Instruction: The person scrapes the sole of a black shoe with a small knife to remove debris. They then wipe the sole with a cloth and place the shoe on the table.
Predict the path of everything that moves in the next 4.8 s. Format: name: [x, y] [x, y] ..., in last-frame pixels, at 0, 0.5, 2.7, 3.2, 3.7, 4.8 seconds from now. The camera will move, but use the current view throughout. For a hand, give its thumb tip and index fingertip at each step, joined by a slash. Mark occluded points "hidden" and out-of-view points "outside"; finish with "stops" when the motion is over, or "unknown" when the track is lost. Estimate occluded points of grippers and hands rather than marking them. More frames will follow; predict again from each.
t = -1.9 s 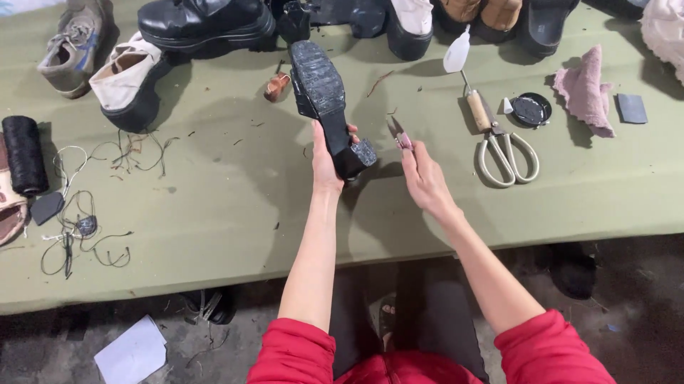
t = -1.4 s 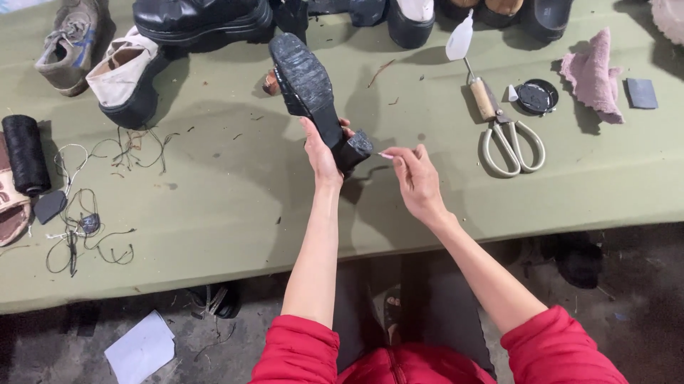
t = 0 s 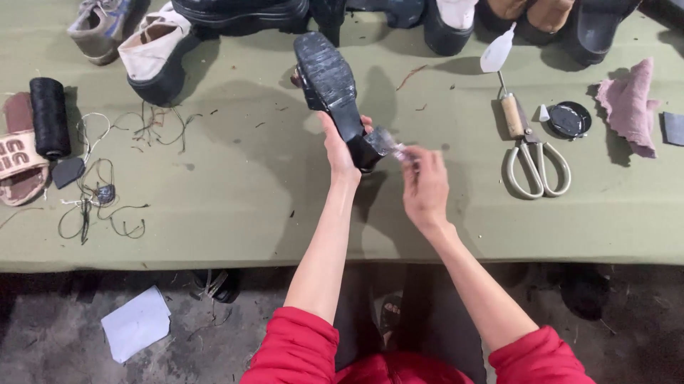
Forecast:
black block-heel sandal: [339, 100] [321, 74] [355, 90] [355, 90] [361, 80] [337, 43]
small metal snips (scraping blade): [397, 151] [398, 113] [385, 99] [392, 91] [396, 90] [376, 108]
left hand: [322, 112]/[358, 116] [301, 89]/[344, 92] unknown
right hand: [407, 162]/[406, 152] [408, 126]/[403, 112] [391, 104]/[375, 104] [397, 98]/[381, 94] [402, 92]/[387, 88] [382, 116]/[380, 96]

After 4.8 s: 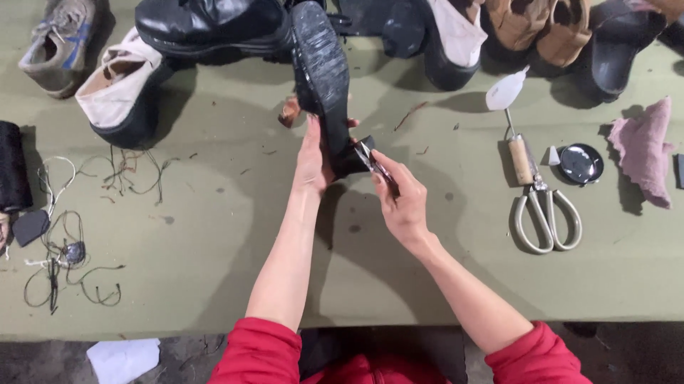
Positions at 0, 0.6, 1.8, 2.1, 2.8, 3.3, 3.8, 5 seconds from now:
black block-heel sandal: [328, 94] [305, 104] [336, 105] [333, 108] [325, 102] [312, 100] [306, 101] [295, 104]
small metal snips (scraping blade): [374, 166] [372, 171] [366, 168] [365, 164] [364, 163] [370, 163] [386, 149] [370, 160]
left hand: [314, 116]/[337, 107] [311, 116]/[327, 112] [343, 118]/[350, 130] [341, 119]/[348, 129] [333, 116]/[342, 124] [325, 117]/[333, 124] [320, 119]/[328, 124] [305, 116]/[315, 119]
right hand: [380, 175]/[378, 154] [374, 176]/[371, 157] [373, 174]/[362, 164] [377, 170]/[367, 158] [379, 170]/[373, 156] [372, 172]/[370, 155] [388, 160]/[382, 144] [373, 171]/[369, 153]

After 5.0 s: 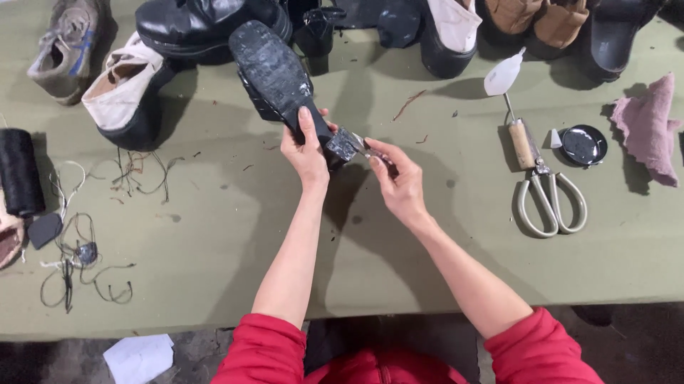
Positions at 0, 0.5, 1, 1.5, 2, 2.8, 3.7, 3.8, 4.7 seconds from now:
black block-heel sandal: [292, 96] [371, 119] [384, 138] stops
small metal snips (scraping blade): [370, 150] [408, 130] [409, 134] [440, 114] [416, 121] [428, 108] [414, 105] [415, 106] [388, 126]
left hand: [303, 108]/[313, 112] [375, 141]/[372, 133] [383, 155]/[382, 150] [382, 154]/[381, 149] [379, 154]/[379, 148] [385, 157]/[383, 149] [395, 162]/[392, 154] stops
right hand: [373, 161]/[368, 143] [410, 139]/[409, 120] [411, 139]/[409, 124] [436, 126]/[436, 108] [418, 127]/[415, 112] [430, 108]/[429, 94] [419, 110]/[415, 100] [417, 112]/[413, 104] [395, 125]/[390, 116]

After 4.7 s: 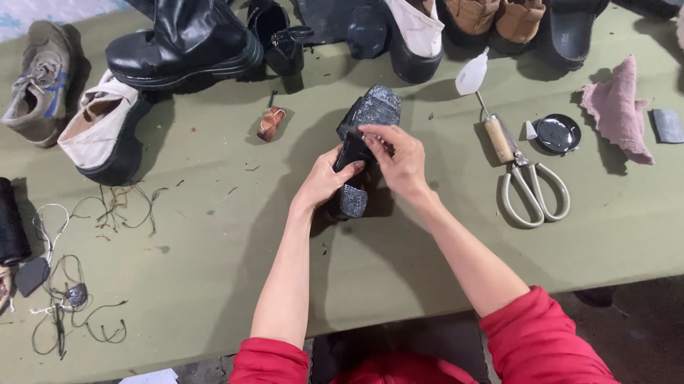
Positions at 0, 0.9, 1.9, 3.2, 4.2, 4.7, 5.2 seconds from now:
black block-heel sandal: [358, 149] [362, 149] [361, 150] [357, 146] [352, 143] [342, 130] [340, 131]
small metal snips (scraping blade): [364, 135] [384, 116] [382, 118] [374, 131] [364, 136] [359, 127] [370, 125]
left hand: [373, 167]/[369, 161] [374, 168]/[370, 162] [375, 166]/[369, 160] [367, 162]/[362, 155] [362, 156]/[358, 151] [354, 146]/[351, 147] [348, 144]/[346, 143]
right hand: [371, 134]/[365, 125] [381, 119]/[376, 110] [381, 121]/[377, 112] [377, 133]/[371, 124] [366, 138]/[360, 127] [363, 133]/[360, 120] [374, 132]/[370, 123]

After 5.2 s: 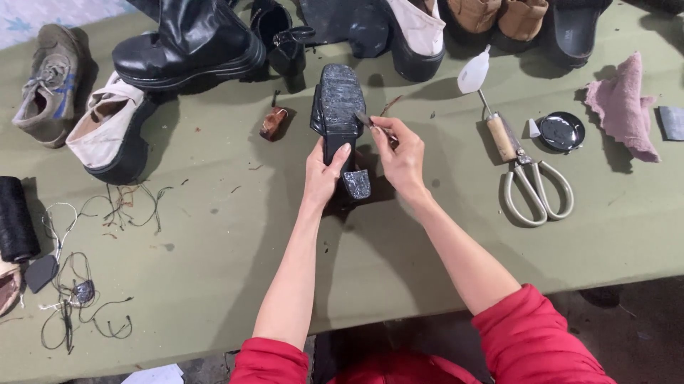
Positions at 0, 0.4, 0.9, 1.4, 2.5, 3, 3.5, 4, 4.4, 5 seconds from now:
small metal snips (scraping blade): [371, 124] [374, 127] [353, 137] [366, 132] [351, 129] [346, 130] [370, 119] [381, 120] [351, 120] [352, 117]
right hand: [375, 131]/[371, 121] [374, 137]/[370, 125] [354, 141]/[349, 131] [375, 138]/[369, 131] [358, 134]/[354, 124] [351, 134]/[348, 123] [373, 126]/[369, 116] [381, 121]/[377, 113] [357, 125]/[354, 115] [355, 122]/[352, 111]

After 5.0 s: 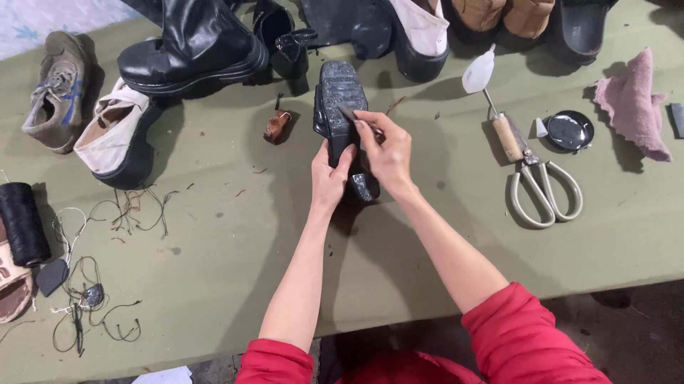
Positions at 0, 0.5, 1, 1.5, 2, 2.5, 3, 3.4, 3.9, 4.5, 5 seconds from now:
black block-heel sandal: [341, 126] [345, 124] [346, 124] [348, 125] [345, 125] [349, 123] [354, 123] [354, 128] [357, 125] [349, 127] [350, 135]
small metal snips (scraping blade): [357, 118] [348, 111] [376, 111] [353, 105] [360, 102] [356, 96] [372, 89] [393, 91] [390, 98] [360, 81] [388, 86]
left hand: [355, 142]/[353, 141] [357, 140]/[355, 139] [359, 143]/[357, 142] [360, 140]/[357, 141] [356, 141]/[355, 143] [363, 146]/[363, 148] [366, 148]/[365, 150] [364, 147]/[366, 152] [365, 148]/[365, 150] [362, 146]/[363, 149] [360, 149]/[360, 152]
right hand: [360, 123]/[357, 112] [356, 119]/[356, 106] [381, 118]/[377, 108] [361, 112]/[359, 100] [365, 107]/[362, 96] [366, 103]/[364, 90] [379, 94]/[376, 81] [402, 98]/[398, 88] [396, 96]/[391, 87] [370, 87]/[366, 76] [391, 90]/[389, 81]

